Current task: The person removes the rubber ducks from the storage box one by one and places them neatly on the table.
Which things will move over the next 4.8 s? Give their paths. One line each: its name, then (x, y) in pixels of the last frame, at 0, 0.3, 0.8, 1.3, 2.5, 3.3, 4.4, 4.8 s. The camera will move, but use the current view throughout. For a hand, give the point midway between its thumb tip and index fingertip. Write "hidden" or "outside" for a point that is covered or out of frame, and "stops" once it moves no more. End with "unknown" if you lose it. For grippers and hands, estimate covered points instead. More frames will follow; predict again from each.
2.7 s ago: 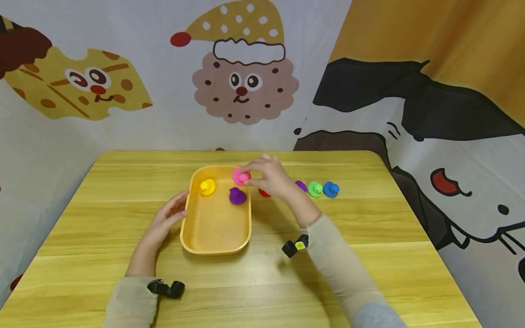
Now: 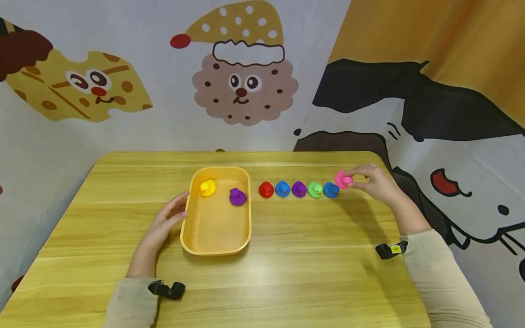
pink rubber duck: (344, 180) (348, 183) (351, 188) (349, 190) stops
right hand: (350, 180) (354, 182) (357, 187) (355, 189) (355, 185) (334, 176) (277, 180) (261, 183)

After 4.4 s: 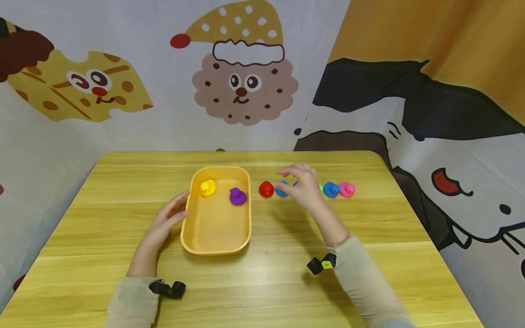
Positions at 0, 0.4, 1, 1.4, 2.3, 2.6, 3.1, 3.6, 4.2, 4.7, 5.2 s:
purple rubber duck: (238, 197) (238, 197) (238, 197) (238, 197) (237, 196) (237, 196) (235, 195) (234, 191) (237, 186) (244, 184) (257, 186)
right hand: (277, 179) (261, 183) (241, 189) (237, 193) (234, 193) (233, 194) (233, 193) (232, 188) (235, 182) (243, 182) (257, 184)

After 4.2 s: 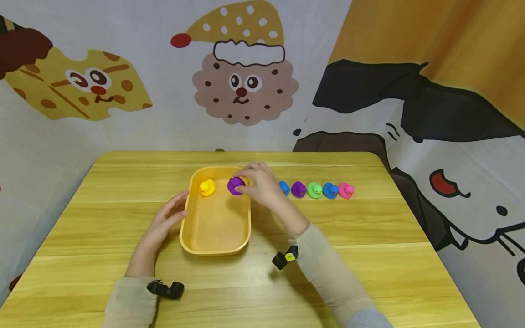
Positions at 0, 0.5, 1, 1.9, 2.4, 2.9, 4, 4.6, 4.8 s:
purple rubber duck: (236, 186) (243, 184) (257, 186) (287, 184) (304, 183) (320, 181) (351, 180) (364, 182) (365, 183)
right hand: (235, 182) (243, 182) (257, 184) (288, 186) (305, 185) (323, 183) (355, 181) (367, 182) (369, 183)

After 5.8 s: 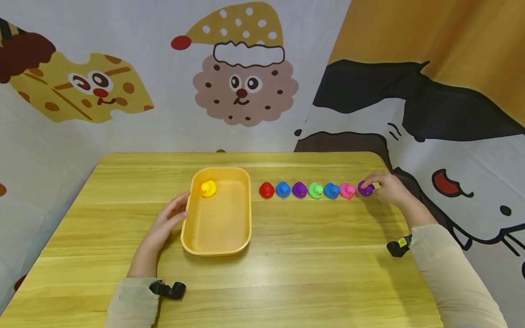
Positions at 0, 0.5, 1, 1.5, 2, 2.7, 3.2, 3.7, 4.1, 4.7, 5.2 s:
right hand: (372, 191) (369, 193) (368, 193) (368, 191) (368, 191) (368, 176) (350, 170) (317, 174) (289, 175) (252, 183) (228, 187)

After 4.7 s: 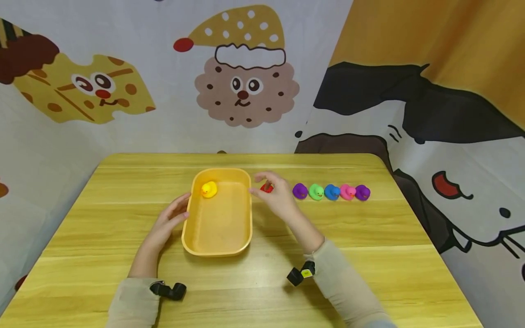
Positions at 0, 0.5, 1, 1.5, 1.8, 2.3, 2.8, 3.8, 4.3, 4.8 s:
yellow rubber duck: (209, 190) (209, 190) (209, 190) (209, 190) (209, 190) (208, 190) (207, 189) (204, 187) (205, 181) (215, 177)
right hand: (253, 184) (229, 188) (218, 188) (210, 188) (209, 187) (206, 190) (206, 190) (204, 186) (206, 180) (217, 177)

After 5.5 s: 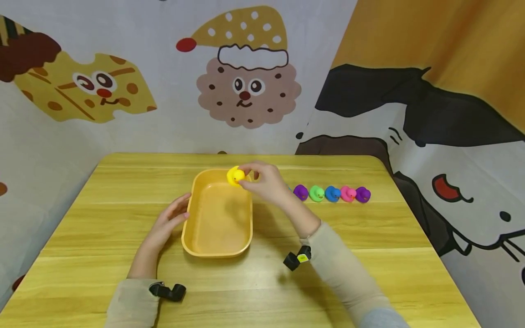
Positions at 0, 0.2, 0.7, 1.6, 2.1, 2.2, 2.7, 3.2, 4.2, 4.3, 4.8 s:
yellow rubber duck: (235, 177) (244, 177) (263, 180) (298, 184) (317, 186) (321, 185) (339, 183) (352, 183) (379, 185) (379, 186) (383, 190)
right hand: (239, 177) (247, 177) (268, 180) (303, 184) (322, 186) (327, 186) (345, 184) (359, 183) (387, 185) (388, 186) (389, 190)

